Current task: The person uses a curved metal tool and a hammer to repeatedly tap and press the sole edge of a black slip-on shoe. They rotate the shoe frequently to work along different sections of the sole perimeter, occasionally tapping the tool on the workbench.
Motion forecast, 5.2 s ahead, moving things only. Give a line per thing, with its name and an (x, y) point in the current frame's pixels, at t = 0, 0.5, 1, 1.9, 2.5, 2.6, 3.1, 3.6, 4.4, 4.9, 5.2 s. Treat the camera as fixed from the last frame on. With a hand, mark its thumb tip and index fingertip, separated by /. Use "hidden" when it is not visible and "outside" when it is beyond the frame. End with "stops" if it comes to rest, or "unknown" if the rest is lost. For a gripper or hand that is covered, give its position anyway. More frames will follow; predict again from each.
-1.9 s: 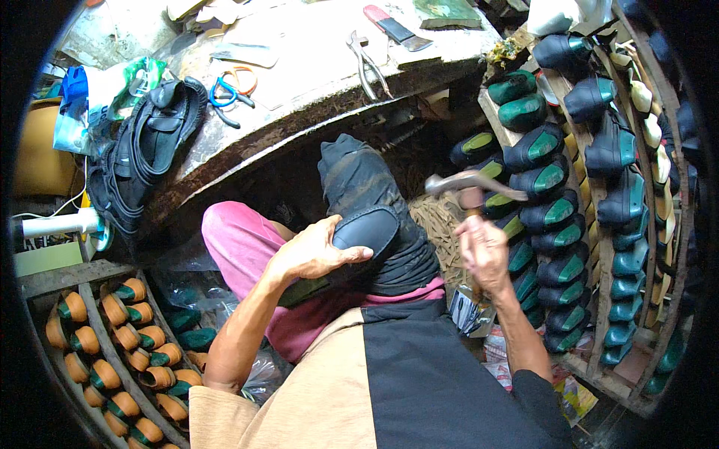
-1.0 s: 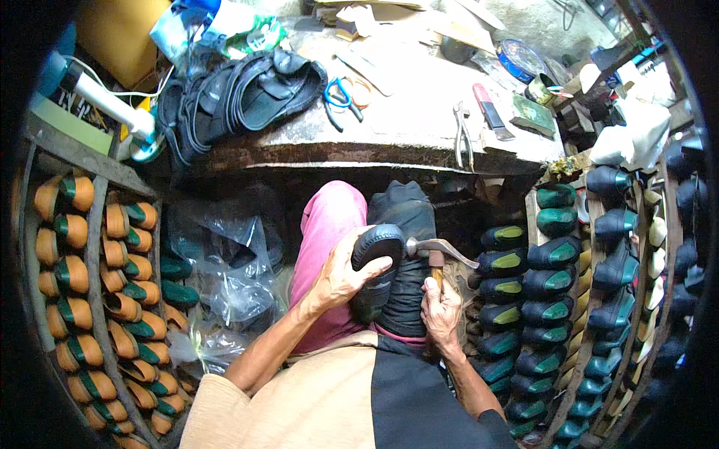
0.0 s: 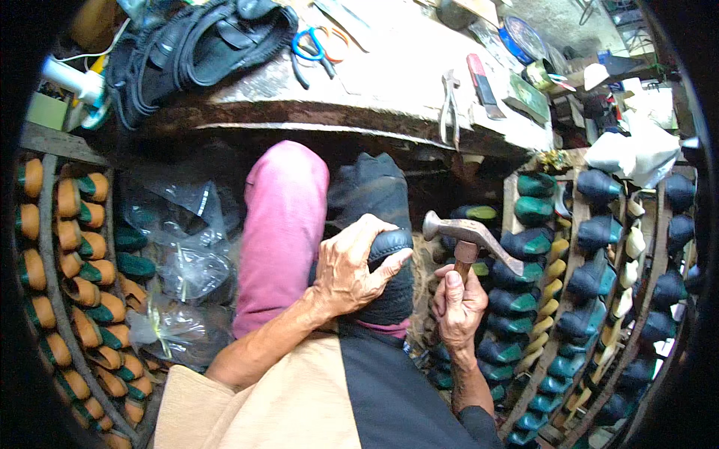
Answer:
black slip-on shoe on green last: (382, 251) (360, 271) (354, 272) (339, 239) (307, 176) (334, 172) (361, 201) (360, 190) (350, 178) (330, 253) (329, 253)
wooden-handled cobbler hammer: (465, 251) (486, 265) (465, 251) hidden hidden hidden hidden hidden hidden hidden hidden
left hand: (405, 250)/(391, 231) (418, 264)/(400, 242) (417, 263)/(396, 241) (303, 174)/(344, 178) (242, 150)/(251, 135) (272, 162)/(271, 142) (371, 269)/(322, 215) (361, 245)/(328, 206) (348, 206)/(331, 155) (337, 234)/(339, 187) (326, 221)/(339, 180)
right hand: (451, 273)/(439, 274) (472, 285)/(471, 264) (462, 275)/(479, 276) (409, 161)/(412, 159) (446, 209)/(438, 175) (457, 202)/(428, 157) (389, 142)/(370, 153) (378, 138)/(352, 154) (369, 148)/(331, 156) (438, 105)/(468, 93) (422, 95)/(458, 83)

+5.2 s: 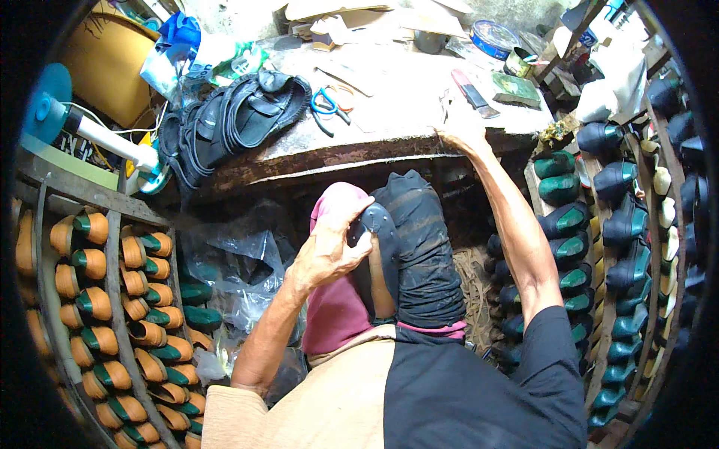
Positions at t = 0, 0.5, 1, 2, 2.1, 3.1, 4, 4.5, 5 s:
black slip-on shoe on green last: (376, 260) (382, 258) (370, 253) (386, 250) (385, 249) (365, 253) (387, 262) (394, 263) (395, 260)
curved metal lasting pliers: (445, 108) (445, 108) (445, 108) (445, 108) (445, 108) (445, 108) (404, 290) (416, 287) (416, 288)
small dark-handled nippers: (329, 119) (329, 119) (330, 119) (407, 247) (406, 245) (330, 126) stops
left hand: (369, 234)/(372, 199) (380, 227)/(381, 197) (373, 217)/(369, 191) (405, 244)/(391, 195) (403, 242)/(389, 196) (350, 196)/(367, 197) (373, 212)/(392, 215) (389, 229)/(400, 221) (392, 230)/(404, 228)
right hand: (425, 119)/(452, 99) (433, 115)/(436, 99) (341, 138)/(351, 132) (406, 257)/(414, 282) (407, 253)/(414, 279) (377, 138)/(386, 128) (397, 310)/(389, 321) (406, 303)/(391, 310) (395, 300)/(387, 318)

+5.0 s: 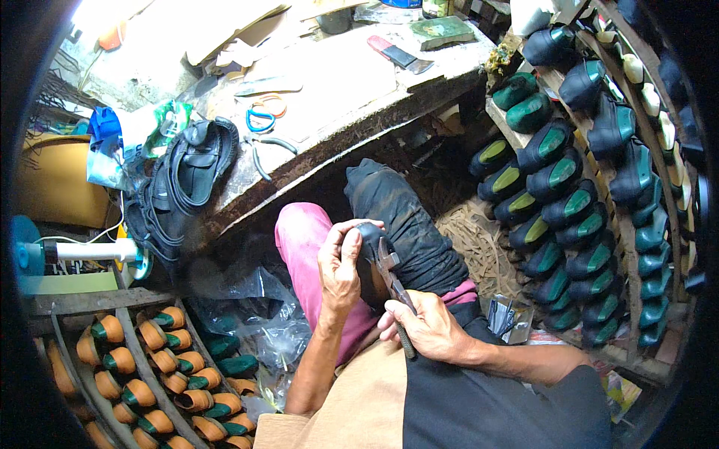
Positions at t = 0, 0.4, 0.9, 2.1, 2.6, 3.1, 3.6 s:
black slip-on shoe on green last: (372, 260) (372, 266) (366, 263) (367, 273) (361, 255) (355, 254) (361, 252)
curved metal lasting pliers: (394, 287) (402, 298) (391, 298) (415, 265) (349, 77) (338, 78) (306, 111)
left hand: (356, 232)/(370, 225) (388, 259)/(372, 238) (379, 259)/(371, 235) (366, 260)/(363, 249) (364, 233)/(360, 227) (360, 233)/(355, 228) (366, 230)/(358, 226)
right hand: (386, 300)/(386, 319) (394, 319)/(409, 328) (381, 318)/(397, 326) (404, 267)/(425, 293) (357, 99)/(367, 97) (345, 89)/(344, 80) (319, 118)/(317, 114)

